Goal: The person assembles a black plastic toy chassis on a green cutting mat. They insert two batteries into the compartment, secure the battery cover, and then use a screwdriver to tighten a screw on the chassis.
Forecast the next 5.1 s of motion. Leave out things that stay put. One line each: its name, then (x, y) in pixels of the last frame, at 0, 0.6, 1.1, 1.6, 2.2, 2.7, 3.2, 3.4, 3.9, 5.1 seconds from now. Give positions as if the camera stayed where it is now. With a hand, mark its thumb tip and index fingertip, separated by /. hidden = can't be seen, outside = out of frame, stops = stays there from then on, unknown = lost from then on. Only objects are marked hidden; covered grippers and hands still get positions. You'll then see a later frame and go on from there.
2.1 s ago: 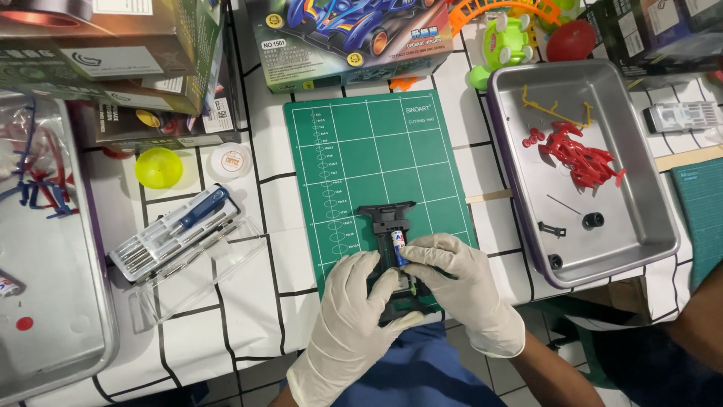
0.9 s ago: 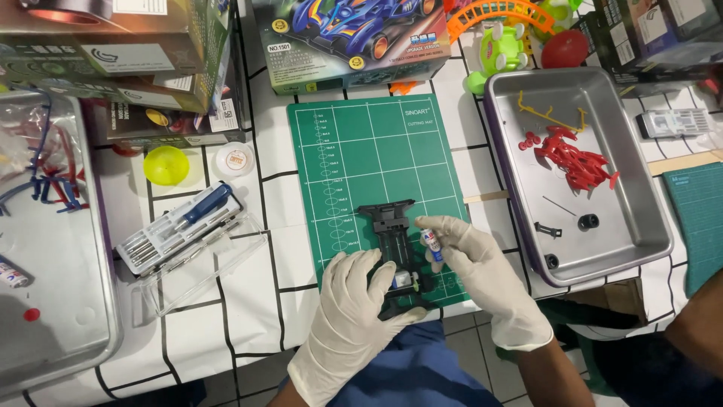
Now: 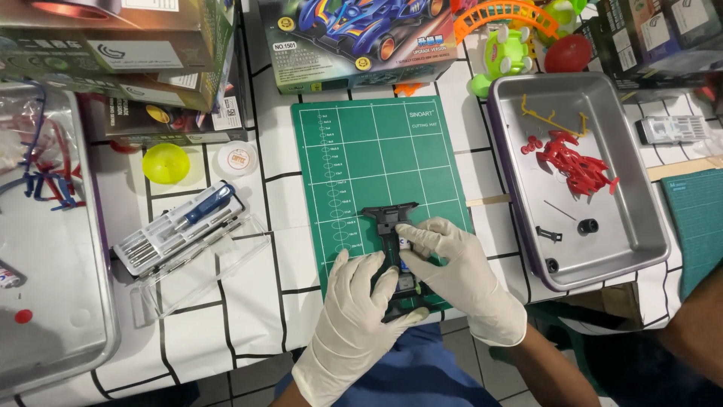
black toy car chassis: (396, 259) (395, 260) (393, 262) (395, 264) (393, 264) (391, 268) (384, 263) stops
left hand: (428, 309)/(391, 277) (426, 313)/(391, 274) (390, 232)/(378, 239) (408, 244)/(386, 245) (414, 240)/(393, 235) (420, 249)/(400, 240) (394, 244)/(374, 228) (393, 243)/(378, 229) (388, 248)/(380, 225) (395, 246)/(388, 225)
right hand: (407, 255)/(397, 228) (403, 262)/(400, 229) (406, 263)/(404, 228) (403, 263)/(403, 229) (401, 261)/(401, 233) (401, 261)/(401, 243) (400, 264)/(404, 233) (398, 266)/(404, 232) (397, 265)/(402, 232) (396, 259)/(398, 235)

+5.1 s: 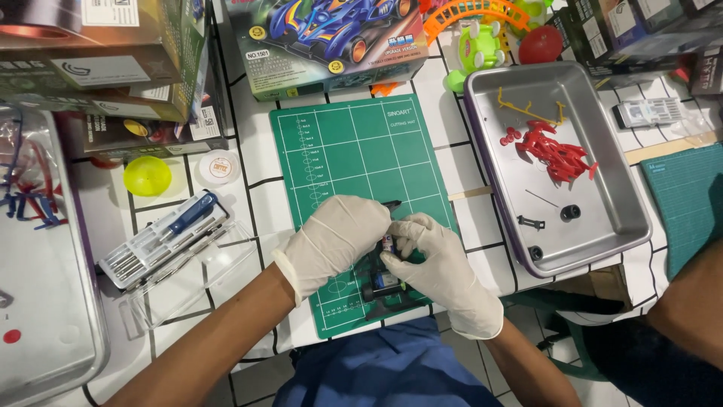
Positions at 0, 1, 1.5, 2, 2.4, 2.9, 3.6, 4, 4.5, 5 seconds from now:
blue and white AA battery: (387, 245) (388, 245) (395, 241) (392, 245) (389, 241) (391, 251) (457, 217) (494, 198) stops
left hand: (387, 244)/(379, 223) (368, 235)/(359, 235) (371, 235)/(357, 236) (378, 242)/(365, 233) (361, 233)/(358, 236) (373, 242)/(371, 240) (370, 242)/(360, 242) (375, 234)/(355, 235) (379, 232)/(352, 242) (372, 235)/(354, 243)
right hand: (386, 256)/(387, 232) (392, 261)/(388, 229) (388, 254)/(396, 226) (393, 253)/(396, 230) (395, 255)/(395, 225) (395, 241)/(401, 229) (397, 241)/(396, 236) (392, 239)/(393, 233) (394, 234)/(394, 233) (399, 237)/(396, 235)

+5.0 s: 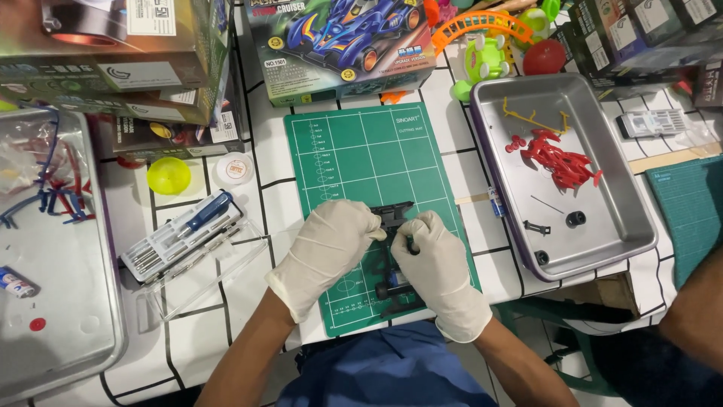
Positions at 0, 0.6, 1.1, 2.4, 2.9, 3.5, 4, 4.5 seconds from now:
black toy car chassis: (389, 260) (394, 258) (400, 239) (398, 237) (399, 238) (403, 243) (401, 247) (393, 241)
left hand: (379, 237)/(362, 244) (376, 226)/(376, 224) (376, 222)/(394, 189) (370, 266)/(357, 254) (371, 268)/(357, 253) (355, 257)/(352, 243) (353, 256)/(349, 241) (347, 241)/(339, 236)
right hand: (405, 239)/(402, 237) (412, 243)/(408, 233) (375, 286)/(421, 219) (379, 267)/(389, 247) (387, 265)/(393, 243) (419, 269)/(438, 219) (482, 270)/(496, 229) (550, 184)/(533, 179)

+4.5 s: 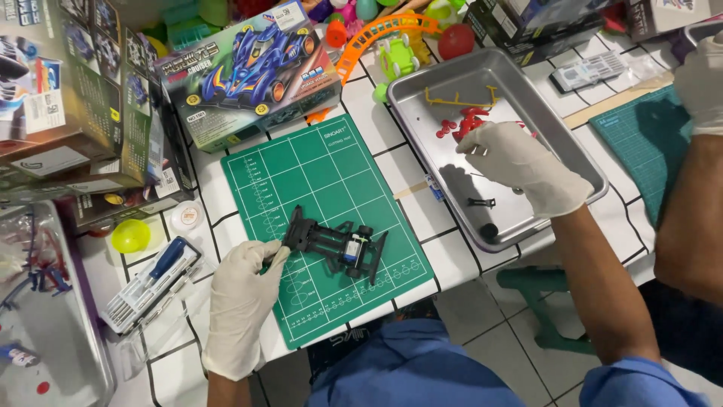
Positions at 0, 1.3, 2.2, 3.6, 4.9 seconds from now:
black toy car chassis: (334, 245) (332, 235) (321, 234) stops
blue and white AA battery: (435, 189) hidden (337, 220) (321, 203) (322, 224)
left hand: (286, 255)/(281, 251) (285, 230)/(279, 225) (281, 227)/(273, 222) (284, 228)/(274, 227) (283, 227)/(274, 238)
right hand: (470, 156)/(458, 154) (447, 213)/(435, 204) (338, 227)/(334, 214) (330, 216)/(316, 196) (327, 232)/(309, 217)

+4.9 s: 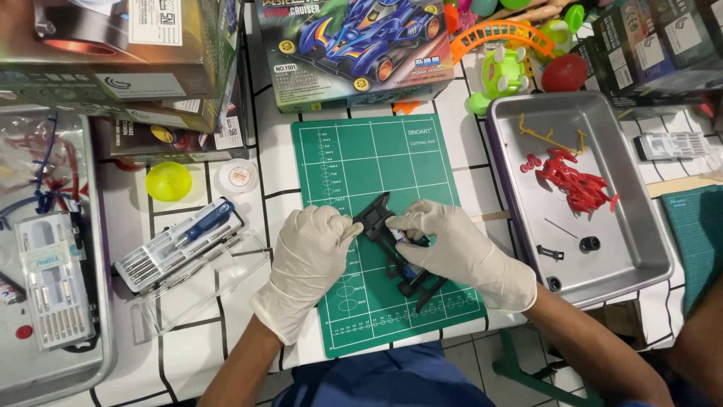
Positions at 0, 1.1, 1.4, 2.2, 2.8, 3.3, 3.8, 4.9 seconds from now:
black toy car chassis: (400, 250) (397, 249) (397, 248) (395, 251) (387, 257) (392, 266) (396, 268) (396, 278)
blue and white AA battery: (402, 237) (399, 239) (399, 237) (402, 249) (395, 256) (398, 257) (401, 258) (400, 268)
left hand: (356, 228)/(342, 237) (360, 231)/(352, 219) (364, 231)/(349, 218) (410, 288)/(374, 260) (374, 252)/(360, 263) (415, 325)/(377, 249) (411, 327)/(385, 258) (197, 279)/(186, 257)
right hand: (403, 247)/(387, 225) (412, 256)/(402, 239) (402, 249)/(403, 236) (418, 254)/(414, 234) (403, 271)/(403, 231) (415, 267)/(406, 238) (427, 261)/(412, 236) (568, 345)/(576, 342)

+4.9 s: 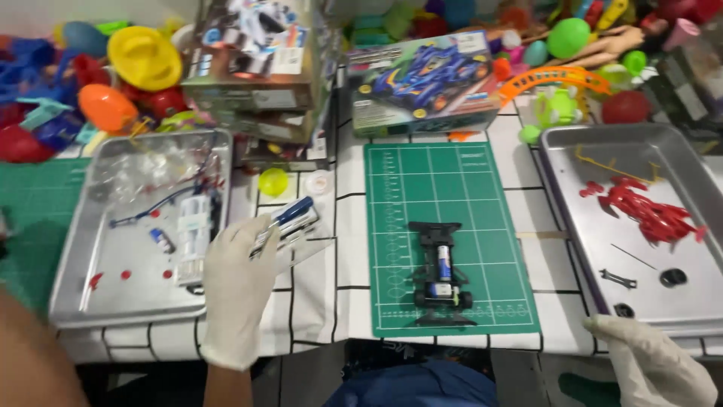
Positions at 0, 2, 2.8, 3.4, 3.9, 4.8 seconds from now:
blue and white AA battery: (162, 241) (469, 387) (456, 275) (437, 271) (450, 262) (434, 272)
left hand: (279, 234)/(274, 219) (457, 378)/(443, 397) (454, 316)/(406, 261) (454, 319)/(412, 269) (453, 324)/(414, 268) (465, 336)/(418, 260)
right hand: (613, 337)/(615, 327) (479, 357)/(475, 324) (453, 266)/(452, 245) (427, 263)/(427, 239) (443, 258)/(443, 241) (433, 282)/(429, 265)

